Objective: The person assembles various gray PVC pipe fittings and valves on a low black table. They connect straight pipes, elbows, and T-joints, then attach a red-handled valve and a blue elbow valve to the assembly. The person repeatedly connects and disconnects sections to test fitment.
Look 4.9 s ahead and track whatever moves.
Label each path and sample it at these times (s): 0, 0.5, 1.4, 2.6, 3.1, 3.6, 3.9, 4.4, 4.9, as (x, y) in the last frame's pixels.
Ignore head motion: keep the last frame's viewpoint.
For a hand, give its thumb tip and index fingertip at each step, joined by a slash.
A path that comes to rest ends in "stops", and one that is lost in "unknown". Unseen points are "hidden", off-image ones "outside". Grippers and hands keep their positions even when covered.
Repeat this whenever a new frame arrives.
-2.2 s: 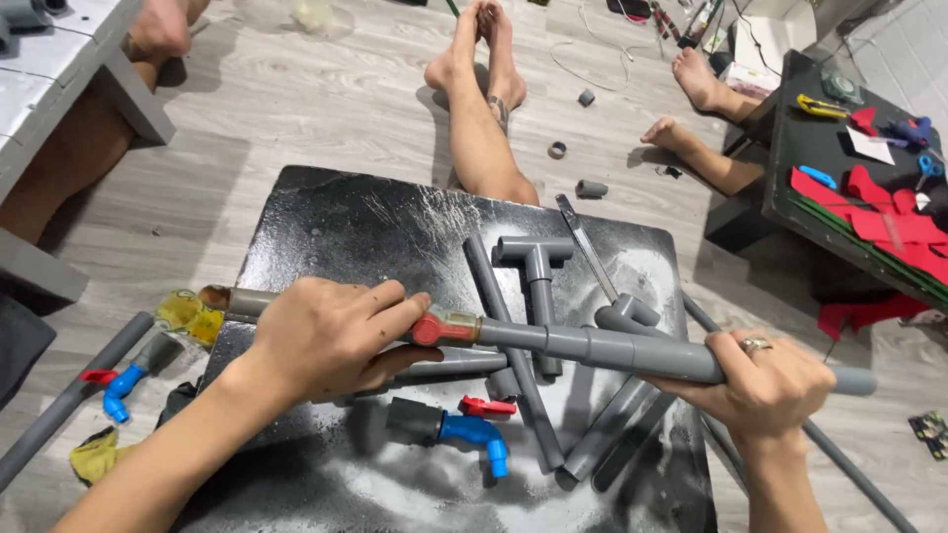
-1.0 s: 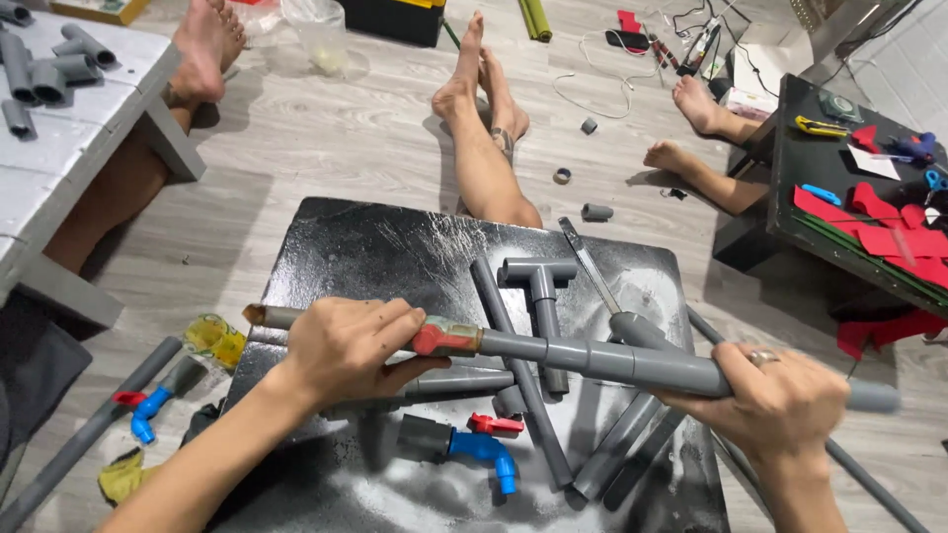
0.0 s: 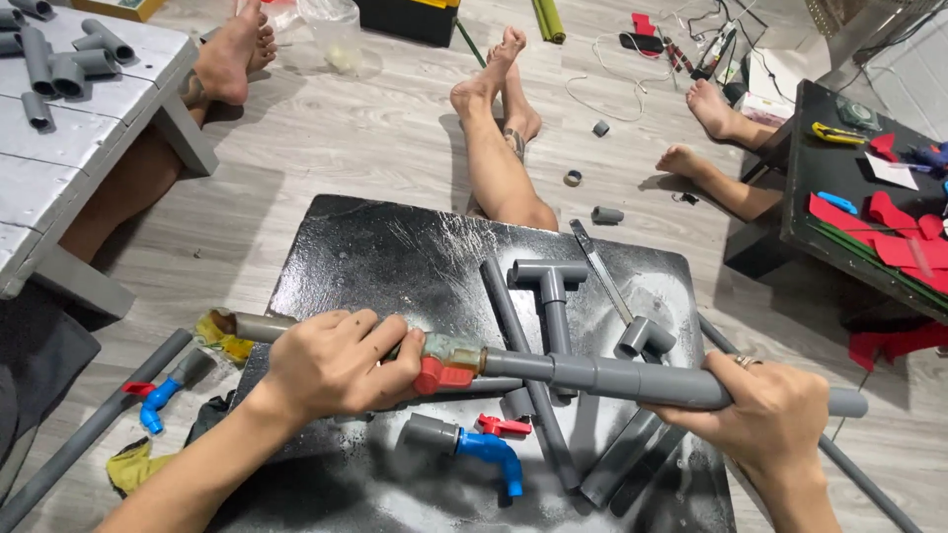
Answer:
left hand: (414, 336)/(408, 336) (405, 350)/(397, 345) (442, 366)/(411, 345) (430, 348)/(407, 326) (421, 342)/(405, 325) (433, 356)/(419, 328) (442, 371)/(426, 333) (438, 367)/(428, 334) (434, 359)/(424, 332)
right hand: (649, 402)/(714, 381) (653, 395)/(728, 386) (664, 381)/(756, 389) (662, 398)/(727, 379) (660, 398)/(720, 369) (658, 397)/(715, 374) (661, 401)/(722, 380) (663, 403)/(721, 376) (662, 394)/(723, 379)

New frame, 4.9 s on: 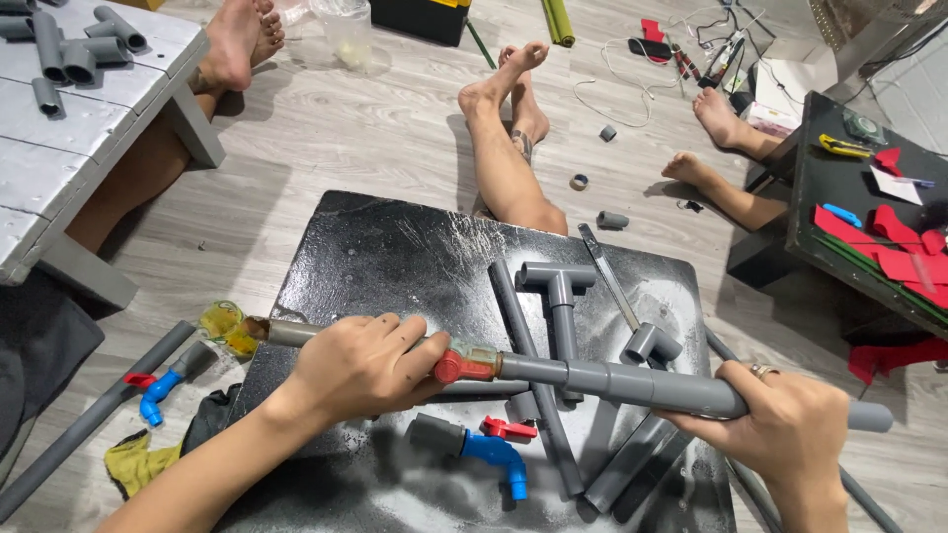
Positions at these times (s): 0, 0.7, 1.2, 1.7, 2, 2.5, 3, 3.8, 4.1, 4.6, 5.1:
long gray pipe assembly with red-handled valve: (578, 376) (580, 376) (576, 365) (578, 340) (622, 320) (647, 321) (638, 340) (636, 388) (620, 376) (655, 366) (648, 380)
left hand: (444, 358)/(436, 330) (461, 376)/(418, 347) (460, 347)/(421, 335) (471, 309)/(432, 310) (500, 306)/(461, 291) (507, 319)/(506, 274) (513, 333)/(504, 269) (530, 368)/(513, 329) (530, 363)/(511, 327) (513, 316)/(488, 273) (496, 327)/(448, 303)
right hand: (668, 401)/(730, 388) (659, 395)/(745, 391) (664, 392)/(737, 381) (671, 380)/(722, 349) (697, 343)/(740, 319) (733, 314)/(719, 295) (662, 306)/(685, 324) (583, 381)/(627, 366) (574, 375)/(620, 366) (645, 363)/(680, 347) (632, 373)/(666, 358)

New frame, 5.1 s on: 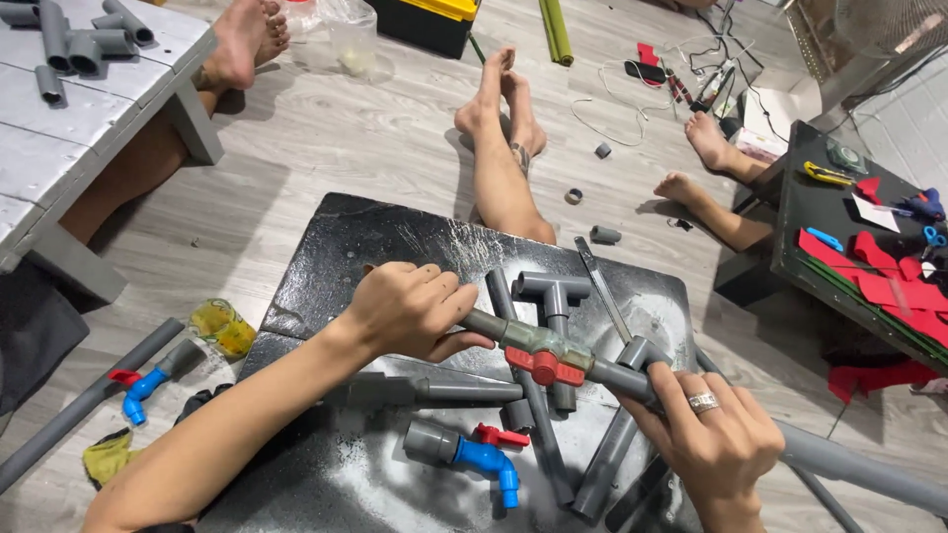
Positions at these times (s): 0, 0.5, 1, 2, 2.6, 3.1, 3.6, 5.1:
long gray pipe assembly with red-handled valve: (644, 388) (644, 384) (639, 380) (627, 372) (626, 373) (635, 376) (638, 380) (641, 382)
right hand: (628, 381)/(662, 367) (625, 376)/(656, 360) (630, 370)/(657, 362) (631, 356)/(659, 361) (627, 357)/(656, 358) (628, 359)/(655, 355) (617, 378)/(655, 362) (618, 379)/(655, 367)

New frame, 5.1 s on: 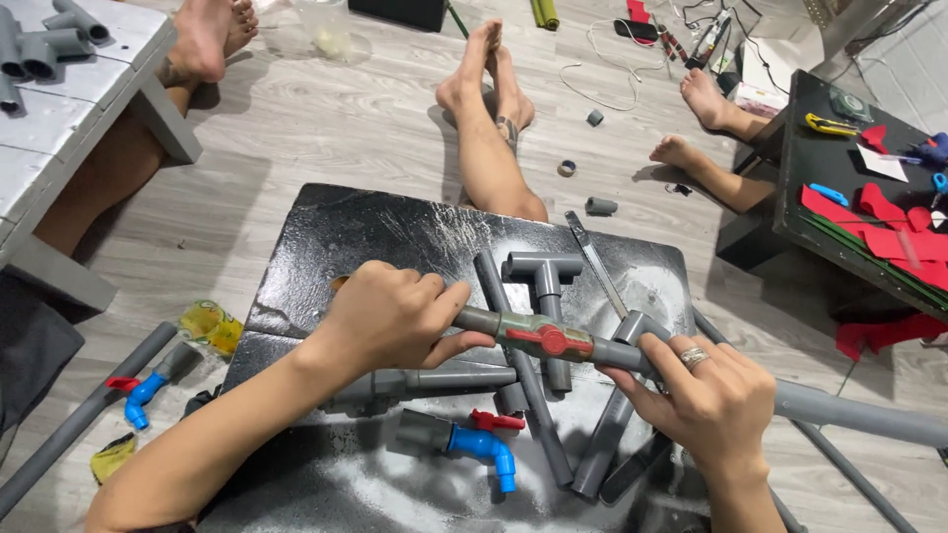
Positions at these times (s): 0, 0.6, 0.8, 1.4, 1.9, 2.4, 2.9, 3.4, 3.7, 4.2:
long gray pipe assembly with red-handled valve: (634, 360) (627, 358) (627, 357) (629, 360) (631, 360) (631, 359) (624, 358) (644, 385) (645, 377) (635, 362)
left hand: (494, 331)/(434, 304) (491, 331)/(436, 309) (491, 331)/(434, 308) (489, 333)/(438, 304) (487, 333)/(434, 307) (487, 333)/(436, 306) (490, 337)/(435, 314) (504, 365)/(440, 330) (492, 346)/(439, 324) (483, 332)/(424, 322)
right hand: (612, 358)/(649, 344) (618, 358)/(655, 340) (616, 357)/(656, 340) (612, 356)/(653, 344) (609, 359)/(652, 343) (610, 360)/(649, 341) (633, 358)/(659, 338) (619, 382)/(675, 375) (608, 372)/(661, 366) (599, 359)/(657, 356)

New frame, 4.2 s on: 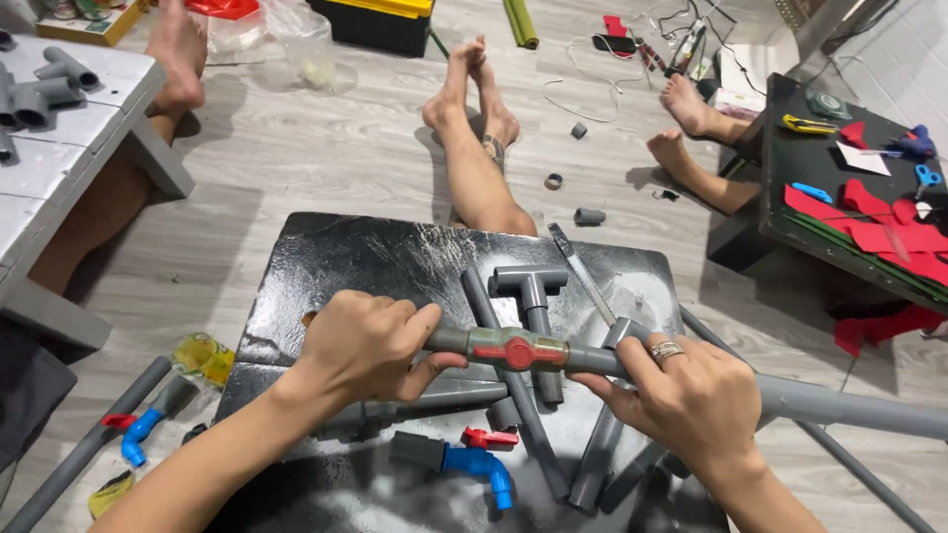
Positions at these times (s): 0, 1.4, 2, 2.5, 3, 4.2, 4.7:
long gray pipe assembly with red-handled valve: (615, 364) (641, 366) (665, 318) (655, 329) (648, 340) (716, 328) (686, 349)
short gray pipe with thick fitting: (412, 403) (412, 403) (412, 403) (412, 403) (412, 403) (409, 393) (391, 386)
left hand: (466, 344)/(407, 337) (477, 342)/(422, 311) (403, 281)/(416, 233) (423, 277)/(437, 230) (466, 306)/(422, 285) (437, 401)/(448, 376) (404, 375)/(436, 328)
right hand: (582, 364)/(638, 358) (606, 369)/(662, 359) (640, 319)/(683, 317) (628, 325)/(680, 327) (605, 343)/(658, 335) (704, 329)/(693, 287) (659, 355)/(631, 313)

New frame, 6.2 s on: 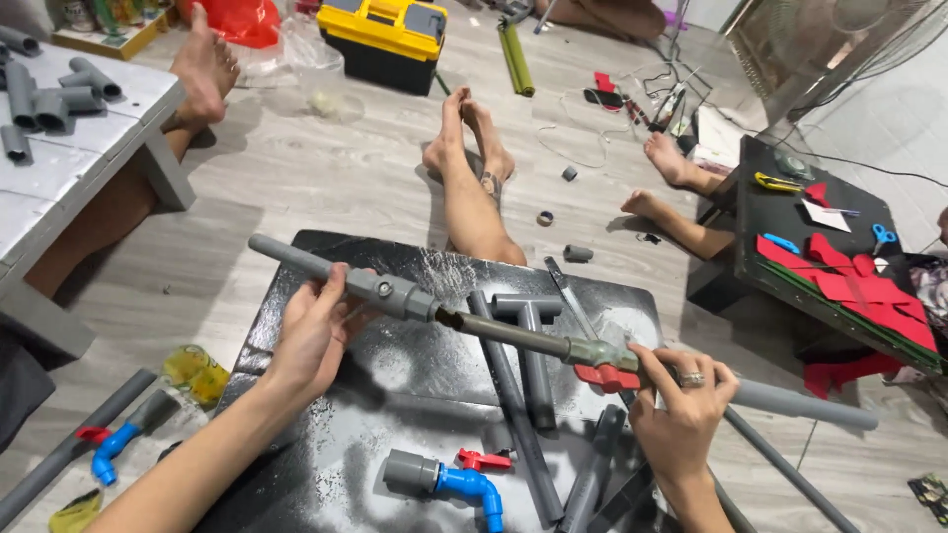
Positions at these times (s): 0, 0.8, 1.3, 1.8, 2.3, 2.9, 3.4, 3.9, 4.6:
long gray pipe assembly with red-handled valve: (674, 376) (708, 384) (816, 268) (853, 297) (778, 307) (728, 318) (679, 331) (679, 323) (677, 335)
short gray pipe with thick fitting: (353, 281) (367, 271) (410, 313) (454, 348) (459, 352) (456, 351) (413, 360) (399, 374) (393, 379)
left hand: (337, 270)/(353, 272) (370, 309)/(357, 262) (406, 352)/(407, 304) (418, 370)/(444, 335) (422, 371)/(450, 342) (419, 364)/(450, 337) (420, 371)/(437, 329) (428, 387)/(420, 362) (423, 380)/(412, 379)
right hand: (647, 384)/(631, 344) (671, 382)/(650, 343) (819, 278)/(822, 254) outside/(931, 234) (859, 291)/(846, 289) (809, 298)/(795, 299) (708, 336)/(721, 304) (687, 323)/(704, 292) (597, 359)/(573, 348)

